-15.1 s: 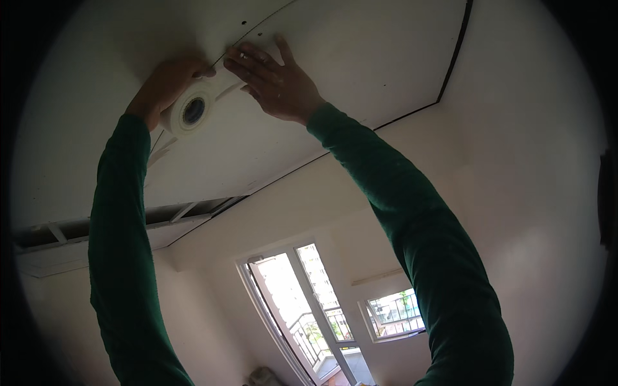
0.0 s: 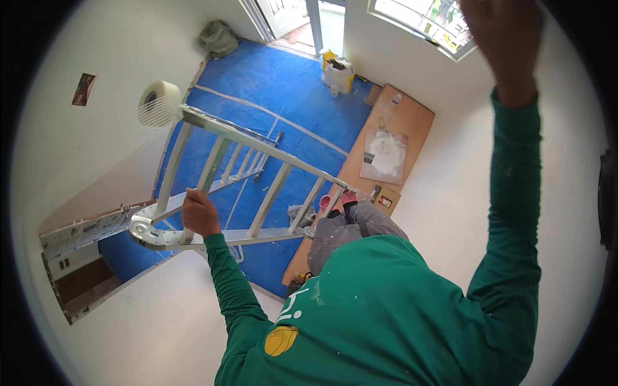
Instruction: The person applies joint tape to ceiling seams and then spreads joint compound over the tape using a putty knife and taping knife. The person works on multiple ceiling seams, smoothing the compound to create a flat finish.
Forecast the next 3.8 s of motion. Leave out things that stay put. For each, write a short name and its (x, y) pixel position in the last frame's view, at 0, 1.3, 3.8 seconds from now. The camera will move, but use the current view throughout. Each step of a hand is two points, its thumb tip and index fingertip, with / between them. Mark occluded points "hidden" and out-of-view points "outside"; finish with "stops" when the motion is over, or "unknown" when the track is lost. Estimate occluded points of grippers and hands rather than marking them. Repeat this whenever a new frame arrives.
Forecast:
left hand: (190, 188)/(198, 197) (178, 201)/(187, 210) unknown

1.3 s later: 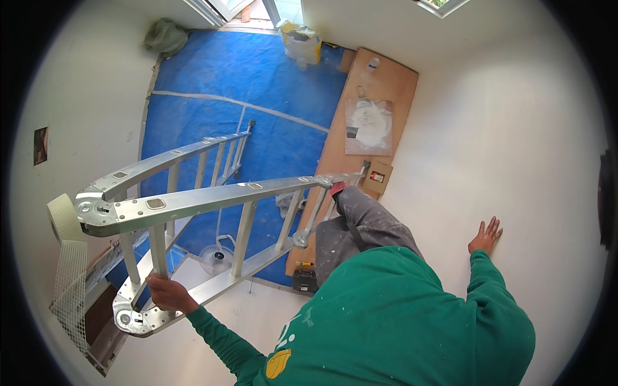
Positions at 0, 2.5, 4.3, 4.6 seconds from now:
flat metal putty scraper blades: (351, 133) (351, 133) (339, 135) (301, 139)
right hand: (480, 240)/(485, 221) (364, 145)/(368, 148) (341, 138)/(342, 140) (307, 141)/(303, 141)

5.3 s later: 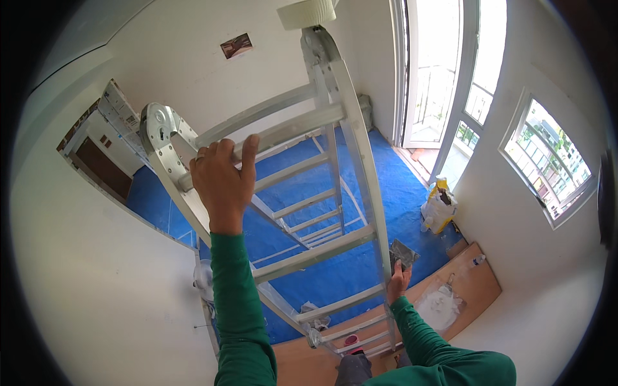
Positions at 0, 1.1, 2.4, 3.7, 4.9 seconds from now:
roll of white mesh joint tape: (307, 13) hidden (254, 90) (240, 91) (252, 68)
flat metal putty scraper blades: (402, 257) (402, 260) (376, 117) stops
left hand: (255, 136)/(235, 158) (256, 52)/(242, 47) (257, 96)/(243, 88) (245, 88)/(235, 89) (239, 67)/(250, 72)
right hand: (399, 260)/(399, 255) (400, 263)/(402, 258) (357, 127)/(367, 114) (366, 120)/(371, 118) (372, 114)/(374, 120)

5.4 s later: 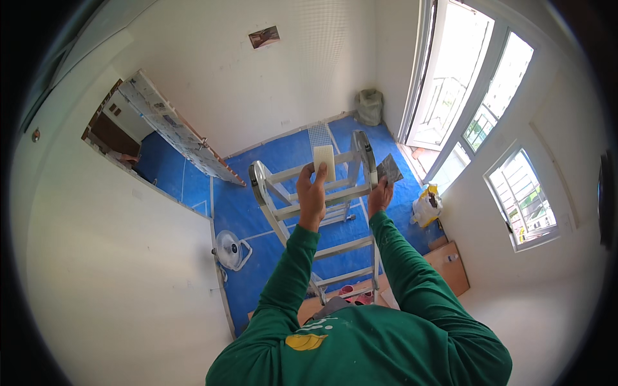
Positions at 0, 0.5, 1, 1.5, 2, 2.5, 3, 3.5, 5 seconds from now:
roll of white mesh joint tape: (323, 163) (294, 101) (262, 10) (273, 51) (289, 101) (287, 110) (276, 70) (283, 74) (264, 30)
left hand: (323, 164)/(324, 164) (294, 98)/(293, 99) outside/(253, 1) (274, 54)/(264, 46) (285, 98)/(278, 89) (283, 107)/(276, 99) (278, 79)/(262, 63) (276, 75)/(277, 67) (263, 29)/(247, 23)
right hand: (385, 176)/(385, 172) (372, 180)/(380, 171) (371, 179)/(379, 174) (376, 177)/(383, 173) (382, 176)/(383, 174) (379, 177)/(384, 174) (378, 178)/(380, 171) (381, 176)/(382, 173) (376, 174)/(380, 170)

